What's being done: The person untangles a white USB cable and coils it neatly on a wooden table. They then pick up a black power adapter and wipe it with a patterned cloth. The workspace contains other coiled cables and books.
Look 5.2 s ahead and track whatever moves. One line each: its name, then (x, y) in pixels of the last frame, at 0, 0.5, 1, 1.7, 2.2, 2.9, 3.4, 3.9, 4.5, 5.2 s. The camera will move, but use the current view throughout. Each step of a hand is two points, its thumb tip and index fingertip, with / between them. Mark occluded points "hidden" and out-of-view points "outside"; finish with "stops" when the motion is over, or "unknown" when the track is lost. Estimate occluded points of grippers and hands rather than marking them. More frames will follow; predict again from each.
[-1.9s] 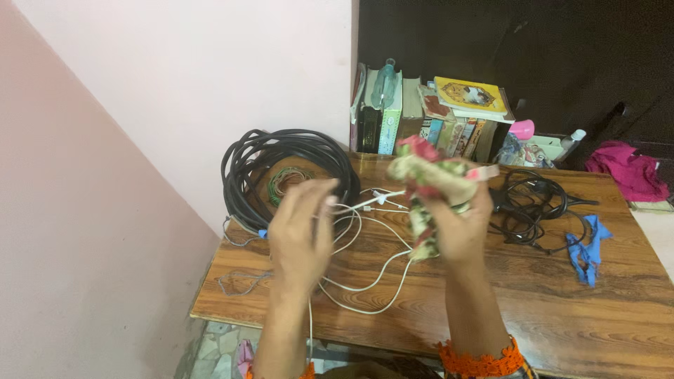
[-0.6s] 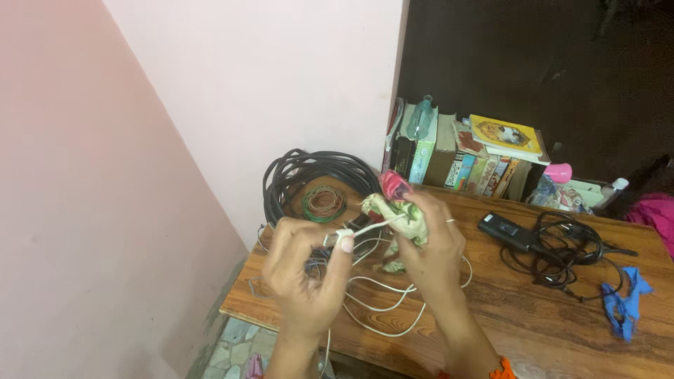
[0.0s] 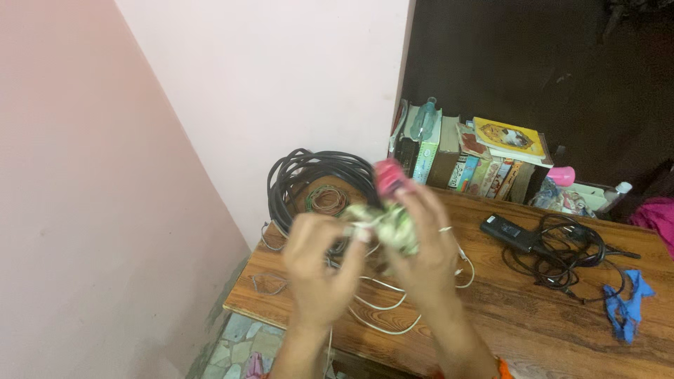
floral patterned cloth: hidden (446, 195) (436, 210) hidden hidden outside hidden hidden (637, 221) (599, 242)
white USB cable with pink-marked plugs: (363, 226) (339, 200) (381, 107) (372, 211) (392, 203) (436, 270) (473, 172) (489, 177) (370, 182) (364, 208)
left hand: (358, 233)/(347, 231) (151, 229)/(162, 236) (246, 220)/(237, 214) (358, 202)/(408, 183) (472, 217)/(456, 188) (351, 224)/(370, 232) (476, 220)/(467, 224) (480, 217)/(468, 224) (370, 200)/(381, 213) (352, 212)/(342, 198)
right hand: (383, 225)/(404, 193) (435, 200)/(450, 174) (427, 169)/(438, 144) (450, 204)/(459, 208) (452, 206)/(478, 189) (498, 161)/(519, 145) (463, 194)/(476, 182) (477, 196)/(489, 181) (539, 219)/(549, 189) (512, 256)/(530, 215)

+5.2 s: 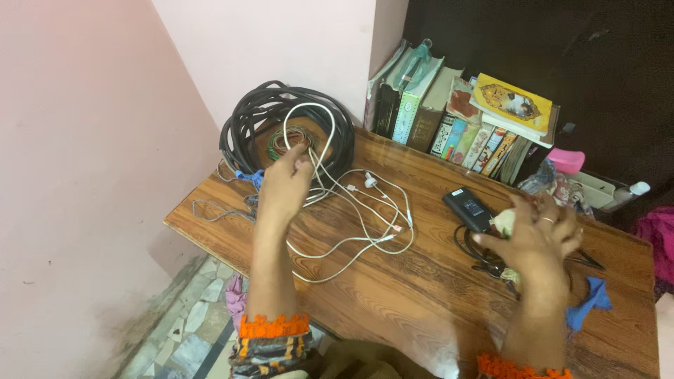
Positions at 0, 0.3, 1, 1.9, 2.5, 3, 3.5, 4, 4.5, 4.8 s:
floral patterned cloth: (508, 230) (485, 264) stops
white USB cable with pink-marked plugs: (321, 158) (326, 171) (335, 212) (340, 217) (347, 221) (338, 218) (333, 221) (339, 239) (336, 238) (346, 166)
white USB cable: (363, 237) (363, 237) (378, 227) (382, 219) (387, 214) (375, 217) (352, 229) (347, 263) (345, 261) (347, 175)
white USB cable: (342, 265) (342, 265) (342, 265) (342, 265) (342, 265) (355, 266) (392, 261) (374, 274) (368, 268) (352, 175)
left hand: (305, 160)/(301, 144) (296, 147)/(295, 117) (326, 161)/(323, 141) (349, 175)/(345, 156) (362, 166)/(361, 149) (339, 162)/(343, 142) (302, 145)/(307, 136) (339, 152)/(354, 147) (367, 145)/(365, 141) (283, 104)/(285, 99)
right hand: (476, 240)/(511, 201) (446, 220)/(418, 200) (439, 199)/(431, 215) (402, 184)/(399, 177) (397, 163)/(388, 157) (381, 195)/(377, 194) (417, 178)/(405, 173) (370, 197)/(367, 188) (360, 187)/(382, 158) (374, 190)/(366, 180)

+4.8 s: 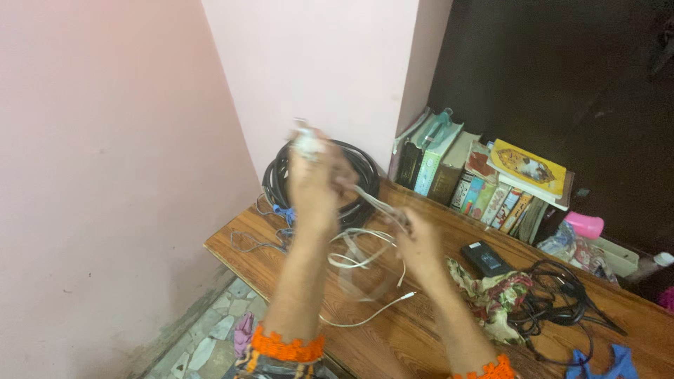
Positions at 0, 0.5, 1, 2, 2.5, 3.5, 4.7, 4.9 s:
white USB cable with pink-marked plugs: (371, 202) (367, 178) (372, 177) (303, 221) (291, 183) (294, 217) (320, 176) (325, 183)
white USB cable: (374, 206) (370, 181) (372, 181) (311, 186) (291, 187) hidden hidden hidden
white USB cable: (375, 211) (371, 195) (368, 197) (291, 189) (270, 187) hidden hidden hidden
left hand: (324, 146)/(326, 143) (164, 150)/(179, 143) (132, 189)/(154, 177) (232, 143)/(250, 150) (60, 179)/(84, 175) (217, 164)/(242, 166) (310, 175)/(329, 187) (316, 178)/(335, 194)
right hand: (394, 227)/(387, 218) (467, 178)/(462, 171) (484, 143)/(496, 128) (304, 204)/(295, 206) (429, 193)/(421, 188) (293, 199)/(288, 207) (323, 172)/(321, 169) (336, 176)/(332, 173)

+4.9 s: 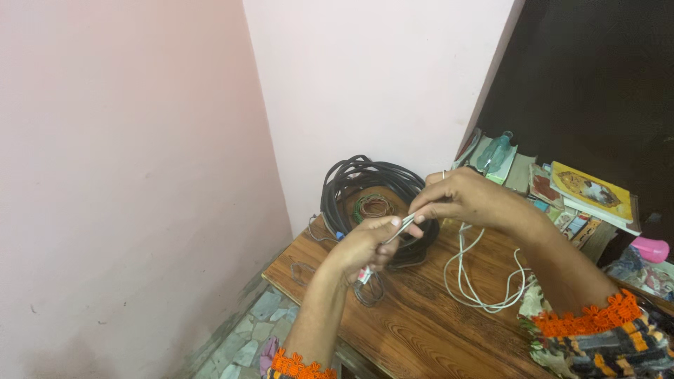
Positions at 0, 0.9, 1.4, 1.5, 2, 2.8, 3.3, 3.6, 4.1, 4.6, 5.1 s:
white USB cable with pink-marked plugs: (405, 223) (354, 202) (352, 212) (355, 213) (400, 243) (392, 221) (399, 222) (400, 220) (369, 208) (377, 210) (423, 244)
left hand: (398, 218)/(417, 235) (329, 186)/(346, 168) (355, 192)/(365, 178) (363, 197)/(372, 183) (404, 244)/(408, 254) (368, 210)/(401, 211) (368, 211)/(403, 211) (370, 204)/(402, 200) (341, 193)/(364, 173) (389, 202)/(390, 178) (413, 226)/(447, 245)
right hand: (420, 217)/(411, 212) (375, 251)/(368, 257) (382, 267)/(385, 264) (384, 268)/(385, 256) (427, 252)/(410, 240) (422, 224)/(393, 229) (426, 217)/(414, 237) (426, 218)/(407, 226) (397, 281)/(400, 267) (423, 294)/(419, 273) (443, 226)/(437, 218)

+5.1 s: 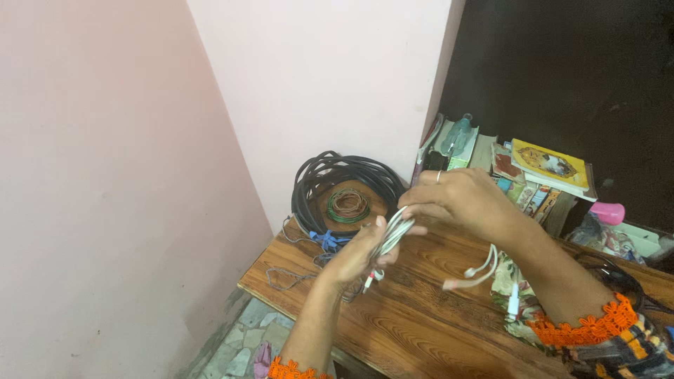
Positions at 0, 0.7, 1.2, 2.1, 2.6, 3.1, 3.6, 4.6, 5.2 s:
white USB cable with pink-marked plugs: (392, 234) (388, 217) (407, 212) (442, 213) (437, 203) (436, 205) (438, 213) (440, 237) (427, 231)
left hand: (380, 217)/(416, 231) (357, 201)/(389, 205) (379, 201)/(398, 209) (411, 186)/(423, 203) (402, 189)/(415, 201) (403, 196)/(415, 203) (424, 207)/(422, 211) (421, 205)/(427, 205) (418, 201)/(419, 199)
right hand: (408, 214)/(403, 206) (417, 200)/(390, 216) (429, 181)/(407, 178) (475, 196)/(447, 203) (463, 193)/(444, 189) (449, 213)/(437, 212) (452, 211)/(450, 210) (566, 202)/(480, 183) (465, 232)/(473, 186)

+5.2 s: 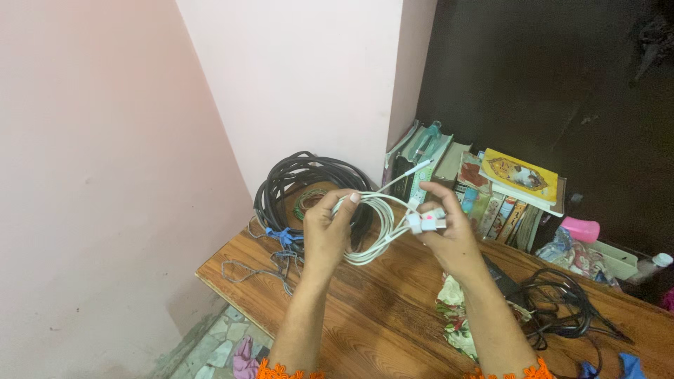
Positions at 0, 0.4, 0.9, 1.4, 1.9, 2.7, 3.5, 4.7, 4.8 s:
white USB cable with pink-marked plugs: (369, 226) (367, 231) (369, 237) (372, 234) (371, 228) (373, 233) (399, 245) (388, 230) (375, 216)
left hand: (355, 196)/(360, 195) (360, 203)/(361, 201) (361, 202)/(367, 206) (349, 193)/(361, 203) (348, 193)/(357, 198) (345, 203)/(356, 197) (357, 211)/(382, 217) (369, 197)/(373, 217) (348, 184)/(356, 206)
right hand: (409, 230)/(418, 186) (418, 219)/(429, 190) (417, 221)/(407, 206) (416, 247)/(399, 228) (405, 261)/(379, 227) (396, 220)/(378, 222) (409, 209)/(395, 216) (388, 237)/(413, 183) (413, 231)/(437, 212)

